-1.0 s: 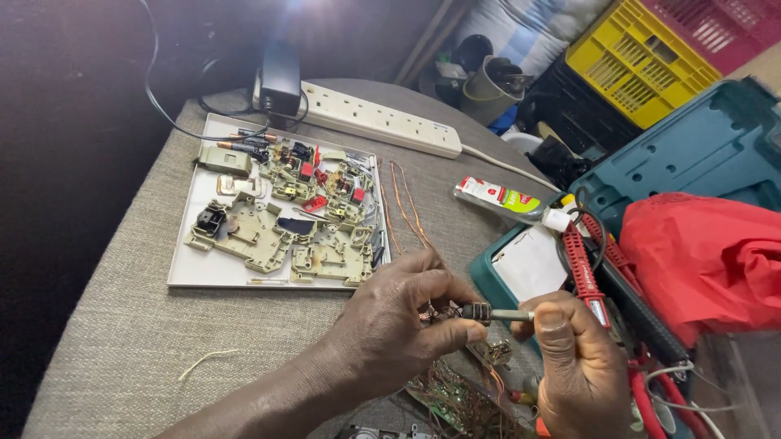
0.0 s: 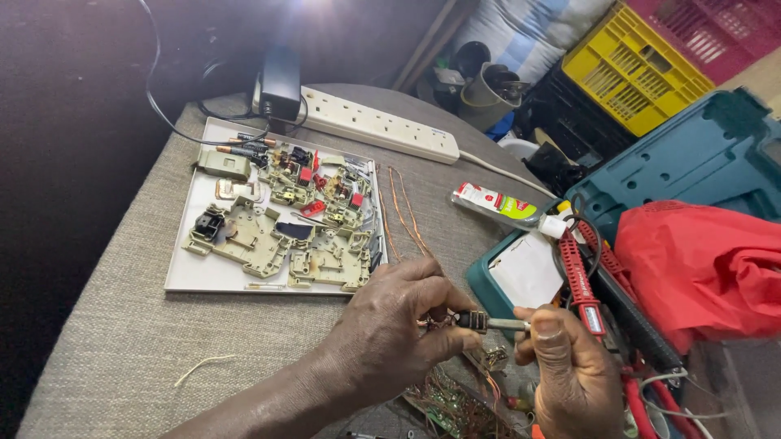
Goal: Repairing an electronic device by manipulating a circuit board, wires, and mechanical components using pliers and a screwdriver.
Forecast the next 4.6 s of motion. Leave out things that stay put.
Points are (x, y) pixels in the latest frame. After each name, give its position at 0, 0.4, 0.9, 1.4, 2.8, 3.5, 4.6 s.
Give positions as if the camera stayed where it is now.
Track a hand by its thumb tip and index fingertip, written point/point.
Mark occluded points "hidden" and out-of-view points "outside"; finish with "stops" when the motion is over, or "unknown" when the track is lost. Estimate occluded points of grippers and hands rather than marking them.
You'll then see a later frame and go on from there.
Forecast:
small rotary potentiometer with metal shaft: (482, 322) (479, 317) (484, 317) (555, 300) (603, 336) (593, 314) (595, 306)
left hand: (479, 339)/(472, 310) (475, 334)/(472, 309) (486, 334)/(476, 312) (553, 318)/(539, 290) (555, 333)/(563, 331) (551, 304)/(545, 327) (566, 328)/(566, 327)
right hand: (546, 319)/(518, 321) (536, 325)/(513, 329) (538, 333)/(516, 345) (604, 315)/(577, 306) (644, 314)/(615, 286) (664, 326)/(642, 298) (605, 318)/(625, 306)

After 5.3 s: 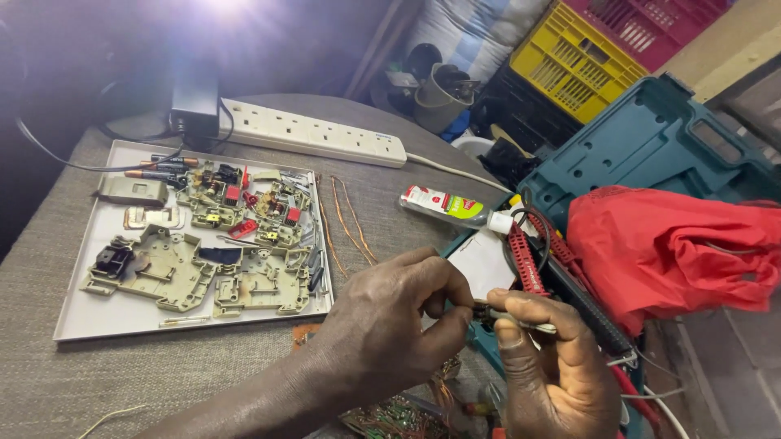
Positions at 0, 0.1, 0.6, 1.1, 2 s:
left hand: (458, 315)/(462, 311) (458, 314)/(459, 313) (456, 298)/(461, 308) (460, 307)/(467, 304) (472, 299)/(468, 303)
right hand: (505, 324)/(514, 309) (503, 324)/(514, 309) (521, 317)/(531, 301) (506, 324)/(519, 311) (536, 325)/(556, 306)

